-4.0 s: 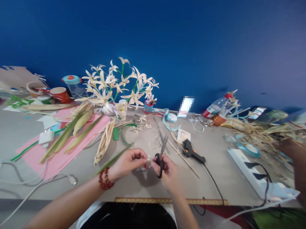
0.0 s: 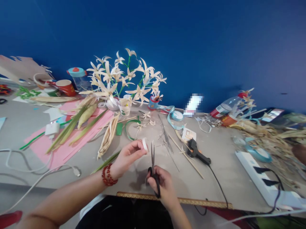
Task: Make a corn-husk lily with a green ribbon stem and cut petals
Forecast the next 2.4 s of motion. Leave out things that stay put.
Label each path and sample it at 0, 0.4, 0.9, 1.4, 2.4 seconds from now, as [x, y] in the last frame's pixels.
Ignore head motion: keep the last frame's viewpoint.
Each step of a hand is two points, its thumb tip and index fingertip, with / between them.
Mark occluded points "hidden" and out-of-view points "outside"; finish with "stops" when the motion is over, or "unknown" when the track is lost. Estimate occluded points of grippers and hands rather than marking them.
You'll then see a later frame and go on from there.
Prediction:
left hand: [145, 151]/[143, 152] [146, 151]/[144, 153] [146, 151]/[143, 153] [146, 152]/[144, 153] [149, 159]/[147, 160]
right hand: [147, 178]/[149, 180] [145, 178]/[148, 181] [144, 178]/[149, 182] [145, 179]/[151, 185] [151, 184]/[156, 188]

